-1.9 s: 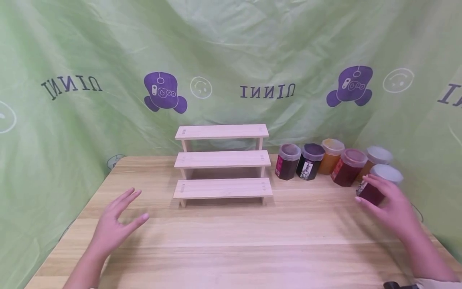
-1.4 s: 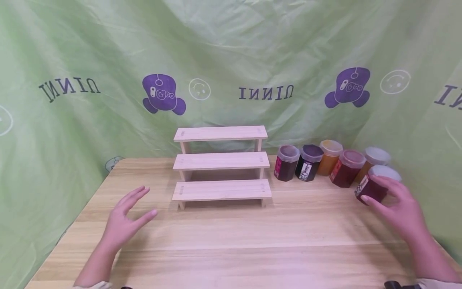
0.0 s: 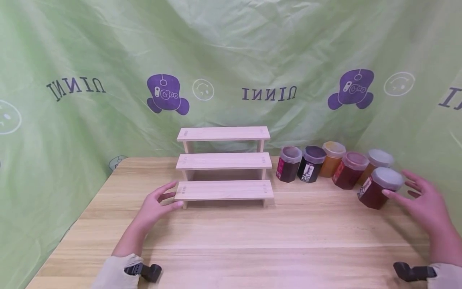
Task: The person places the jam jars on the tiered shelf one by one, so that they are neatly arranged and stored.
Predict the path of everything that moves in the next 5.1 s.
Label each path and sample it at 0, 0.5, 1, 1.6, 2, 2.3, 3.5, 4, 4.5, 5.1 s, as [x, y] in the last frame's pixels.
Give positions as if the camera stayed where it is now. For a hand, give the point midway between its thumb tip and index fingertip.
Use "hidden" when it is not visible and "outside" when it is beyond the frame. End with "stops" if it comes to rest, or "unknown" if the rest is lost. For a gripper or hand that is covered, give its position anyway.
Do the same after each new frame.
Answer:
red jam jar with white label: [379, 188] [379, 188] [379, 188] [379, 189] [375, 190] [374, 190] [354, 183] [346, 184] [335, 184] [325, 185]

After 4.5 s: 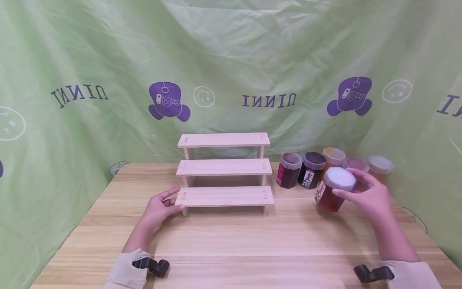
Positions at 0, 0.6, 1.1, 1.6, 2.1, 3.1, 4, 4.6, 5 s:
red jam jar with white label: [334, 189] [325, 190] [318, 191] [313, 192] [304, 192] [285, 184] [265, 173] [252, 166] [242, 162]
right hand: [344, 180] [334, 182] [327, 183] [321, 184] [311, 182] [290, 174] [270, 162] [255, 153] [244, 149]

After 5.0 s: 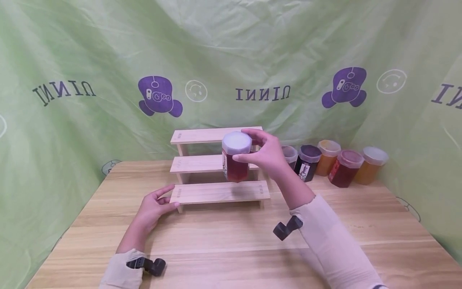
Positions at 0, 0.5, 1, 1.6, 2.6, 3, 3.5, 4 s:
red jam jar with white label: [236, 157] [221, 151] [209, 137] [203, 134] [199, 126] [198, 123] [197, 123] [195, 121]
right hand: [238, 144] [221, 138] [207, 124] [201, 119] [199, 112] [199, 110] [203, 117] [204, 122]

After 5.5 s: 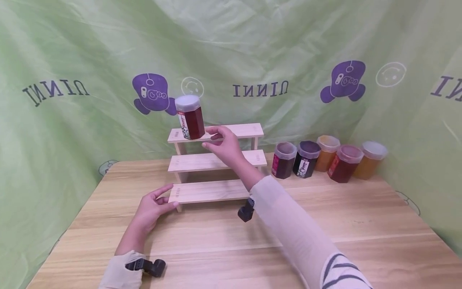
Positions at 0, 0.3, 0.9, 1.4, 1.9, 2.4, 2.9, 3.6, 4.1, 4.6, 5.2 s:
right hand: [204, 137] [209, 142] [219, 152] [228, 162] [245, 165] [261, 164] [273, 164] [288, 160] [290, 159] [288, 160] [283, 161]

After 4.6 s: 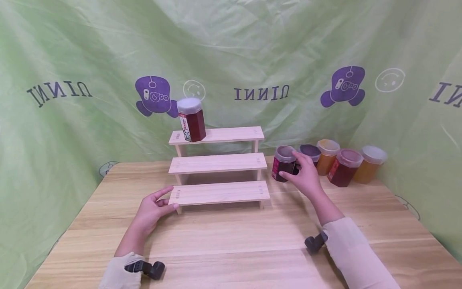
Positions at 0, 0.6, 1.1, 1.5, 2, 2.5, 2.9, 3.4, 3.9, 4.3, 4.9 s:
dark jam jar with pink label: [284, 164] [280, 165] [280, 165] [280, 168] [282, 174] [286, 181] [289, 184] [292, 184] [294, 183] [296, 180] [296, 177]
right hand: [288, 163] [284, 164] [280, 158] [281, 162] [286, 167] [291, 173] [294, 176] [297, 175] [300, 174] [302, 171] [301, 168]

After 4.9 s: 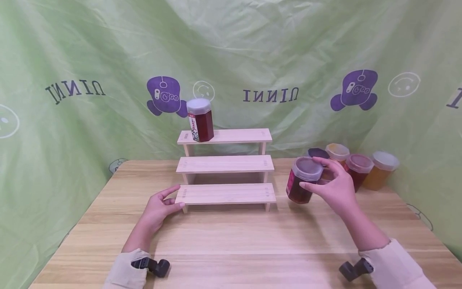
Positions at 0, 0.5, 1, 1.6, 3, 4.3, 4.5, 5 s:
dark jam jar with pink label: [304, 180] [301, 178] [296, 173] [292, 166] [280, 153] [267, 131] [266, 130] [262, 126]
right hand: [309, 172] [306, 169] [301, 164] [297, 156] [284, 140] [270, 118] [268, 116] [265, 114]

